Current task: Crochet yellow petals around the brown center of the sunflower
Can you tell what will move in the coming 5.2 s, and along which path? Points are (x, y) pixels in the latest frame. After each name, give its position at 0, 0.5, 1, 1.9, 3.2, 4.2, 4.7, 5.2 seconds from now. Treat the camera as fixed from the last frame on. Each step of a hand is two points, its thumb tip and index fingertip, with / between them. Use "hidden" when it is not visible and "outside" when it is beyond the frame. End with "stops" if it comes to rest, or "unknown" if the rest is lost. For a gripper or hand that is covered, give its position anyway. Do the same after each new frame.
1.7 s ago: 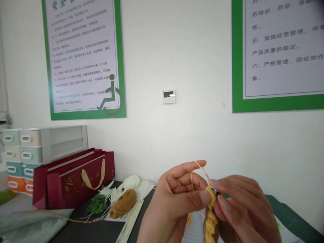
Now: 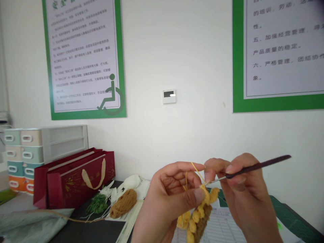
dark-handled crochet hook: (248, 169) (263, 183) (265, 192) (230, 170) (255, 179) (221, 167) (230, 167) (239, 169)
crocheted sunflower: (201, 215) (203, 214) (202, 211) (205, 210) (189, 209) (191, 203) (198, 199) (203, 202)
left hand: (214, 193)/(204, 170) (214, 193)/(202, 168) (211, 187)/(200, 166) (204, 186)/(207, 172) (203, 184)/(195, 168) (205, 181)/(199, 167) (207, 181)/(208, 176) (211, 181)/(206, 176)
right hand: (239, 174)/(232, 173) (238, 187)/(237, 181) (229, 188)/(233, 185) (231, 170)/(224, 179) (234, 177)/(231, 177) (212, 161)/(215, 178) (216, 161)/(221, 172) (225, 161)/(227, 175)

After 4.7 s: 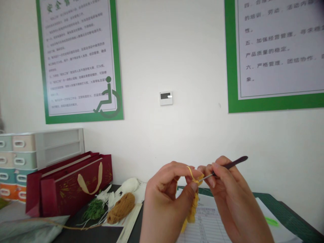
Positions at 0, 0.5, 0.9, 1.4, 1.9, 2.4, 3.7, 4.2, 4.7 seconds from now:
dark-handled crochet hook: (224, 167) (233, 170) (212, 169) (217, 169) (217, 170) (221, 169) (224, 177) (219, 170) (217, 169)
crocheted sunflower: (192, 201) (198, 203) (195, 207) (194, 203) (197, 206) (194, 198) (194, 199) (192, 197) (190, 199)
left hand: (202, 183)/(202, 177) (205, 183)/(200, 177) (203, 179)/(201, 172) (200, 177)/(193, 163) (203, 180)/(189, 157) (197, 175)/(187, 157) (201, 178)/(189, 159) stops
right hand: (211, 162)/(216, 173) (220, 162)/(222, 175) (209, 162)/(210, 178) (202, 165)/(203, 175) (200, 169)/(201, 170) (203, 166)/(206, 166) (202, 170)/(207, 171) (204, 167)/(206, 168) (203, 167)/(207, 168)

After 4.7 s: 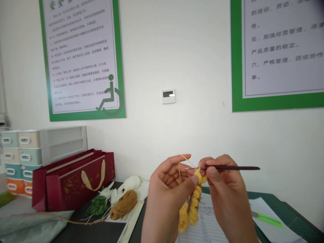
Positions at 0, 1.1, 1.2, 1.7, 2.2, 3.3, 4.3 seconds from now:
dark-handled crochet hook: (223, 168) (229, 170) (229, 170) (234, 174) (229, 165) (261, 199) (257, 174)
crocheted sunflower: (195, 197) (197, 198) (197, 198) (197, 200) (194, 204) (196, 207) (196, 207)
left hand: (204, 175)/(191, 156) (205, 176)/(191, 155) (204, 175)/(191, 153) (208, 177)/(195, 158) (207, 179)/(194, 158) (205, 178)/(196, 163) (207, 179)/(196, 165)
right hand: (208, 165)/(212, 166) (207, 167)/(210, 168) (207, 167)/(210, 168) (208, 169)/(213, 169) (217, 167)/(216, 167) (220, 190)/(222, 183) (228, 174)/(229, 173)

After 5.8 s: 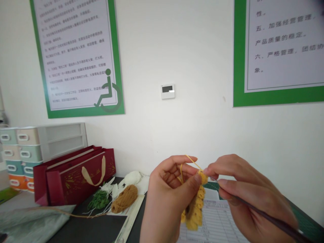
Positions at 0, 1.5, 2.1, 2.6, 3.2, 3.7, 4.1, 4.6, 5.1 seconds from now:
dark-handled crochet hook: (258, 211) (219, 160) (248, 174) (222, 159) (241, 161) (238, 161) (234, 158) (238, 155) (251, 156)
crocheted sunflower: (195, 202) (194, 202) (200, 206) (198, 197) (206, 181) (196, 177) (191, 179) (189, 180) (189, 185)
left hand: (207, 173)/(196, 160) (210, 174)/(200, 163) (215, 188)/(206, 162) (210, 174)/(203, 162) (226, 193)/(201, 151) (211, 174)/(200, 154) (205, 170)/(203, 162) (205, 171)/(202, 161) (206, 176)/(206, 169)
right hand: (222, 188)/(217, 191) (214, 155)/(216, 171) (228, 176)/(228, 175) (214, 157)/(210, 166) (221, 156)/(220, 157) (225, 158)/(224, 160) (224, 155)/(222, 159) (228, 155)/(226, 157) (231, 158)/(232, 159)

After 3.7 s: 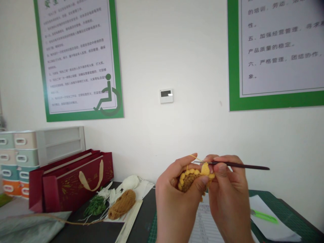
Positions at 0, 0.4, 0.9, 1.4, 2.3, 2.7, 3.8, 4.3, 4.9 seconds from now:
dark-handled crochet hook: (231, 164) (227, 161) (230, 158) (241, 159) (253, 165) (261, 206) (239, 196) (237, 201) (218, 165)
crocheted sunflower: (192, 180) (187, 182) (186, 183) (185, 187) (185, 188) (184, 187) (185, 183) (179, 181) (181, 179)
left hand: (206, 176)/(196, 158) (201, 173)/(199, 166) (201, 174)/(198, 164) (201, 178)/(201, 172) (203, 181)/(201, 170) (200, 181)/(203, 169) (204, 173)/(191, 159) (192, 170)/(194, 166) (199, 170)/(192, 165)
right hand: (219, 162)/(219, 163) (217, 159)/(216, 162) (222, 158)/(220, 161) (224, 161)/(225, 163) (235, 170)/(230, 169) (221, 191)/(217, 189) (208, 180)/(214, 181) (212, 181)/(208, 182) (201, 164)/(203, 168)

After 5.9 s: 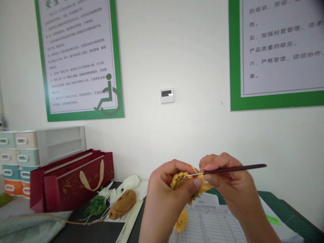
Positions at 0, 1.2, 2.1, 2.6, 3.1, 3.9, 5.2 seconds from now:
dark-handled crochet hook: (226, 170) (220, 166) (219, 155) (246, 154) (267, 155) (263, 153) (270, 153)
crocheted sunflower: (186, 186) (188, 185) (194, 170) (223, 156) (242, 154) (240, 157) (246, 159)
yellow yarn ball: (181, 219) (181, 219) (181, 219) (181, 219) (181, 219) hidden (175, 200)
left hand: (206, 180)/(196, 177) (200, 171)/(195, 172) (183, 159)/(187, 168) (163, 137)/(165, 134) (158, 128)/(157, 123) unknown
right hand: (203, 175)/(208, 173) (201, 169)/(204, 168) (208, 153)/(210, 155) (243, 144)/(236, 140) (268, 143)/(260, 140) (251, 147)/(256, 152) (257, 147)/(259, 148)

